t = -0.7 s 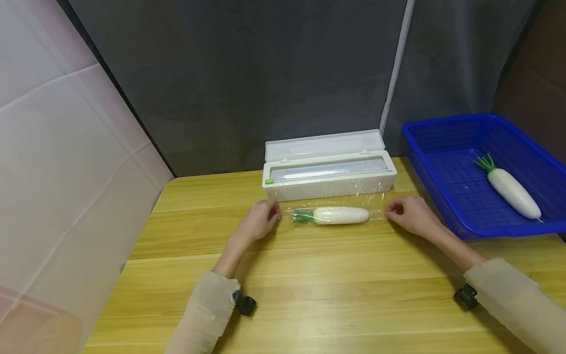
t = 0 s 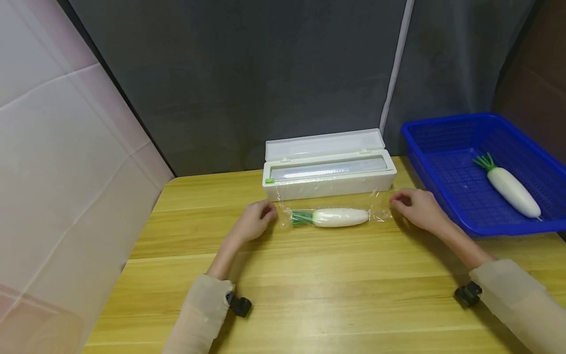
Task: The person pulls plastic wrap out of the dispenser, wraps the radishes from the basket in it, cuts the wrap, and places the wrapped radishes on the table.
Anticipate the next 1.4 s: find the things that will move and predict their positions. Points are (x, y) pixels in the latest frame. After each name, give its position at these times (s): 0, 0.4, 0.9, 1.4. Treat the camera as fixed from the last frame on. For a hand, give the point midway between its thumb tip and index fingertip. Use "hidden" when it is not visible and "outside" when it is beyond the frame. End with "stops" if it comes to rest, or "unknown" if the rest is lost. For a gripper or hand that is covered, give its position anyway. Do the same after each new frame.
left hand: (265, 213) (262, 212) (251, 197) unknown
right hand: (377, 202) (376, 191) (367, 178) unknown

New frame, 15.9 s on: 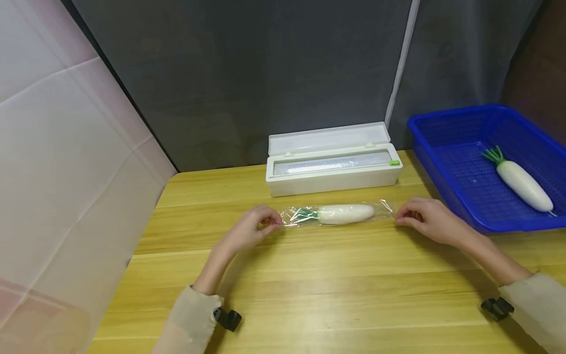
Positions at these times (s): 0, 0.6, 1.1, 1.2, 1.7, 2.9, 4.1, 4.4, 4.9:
white radish with green stalks: (338, 213) (338, 213) (339, 213) (339, 213) (339, 210) (336, 215) (329, 182) (324, 176) (311, 174)
sheet of clear plastic wrap: (338, 214) (338, 214) (338, 213) (338, 213) (339, 210) (336, 215) (329, 182) (324, 176) (311, 173)
left hand: (269, 226) (271, 224) (272, 220) (272, 219) (274, 216) (290, 209) (295, 182) (303, 177) (298, 171)
right hand: (383, 220) (377, 218) (377, 217) (377, 216) (378, 209) (338, 217) (331, 193) (325, 189) (315, 188)

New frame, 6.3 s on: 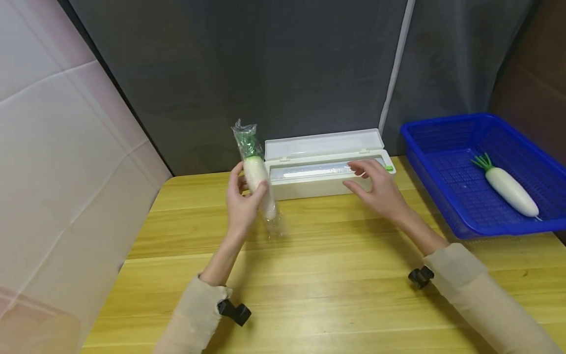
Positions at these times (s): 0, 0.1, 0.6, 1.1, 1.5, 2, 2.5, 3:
white radish with green stalks: (256, 177) (253, 177) (237, 180) (219, 185) (204, 190) (192, 197) (192, 200) hidden
sheet of clear plastic wrap: (257, 180) (254, 180) (238, 183) (219, 187) (204, 192) (192, 198) (192, 201) hidden
left hand: (245, 172) (242, 172) (225, 176) (210, 181) (196, 188) (183, 198) (178, 200) unknown
right hand: (334, 175) (337, 173) (349, 170) (358, 169) (363, 169) (368, 168) (368, 168) unknown

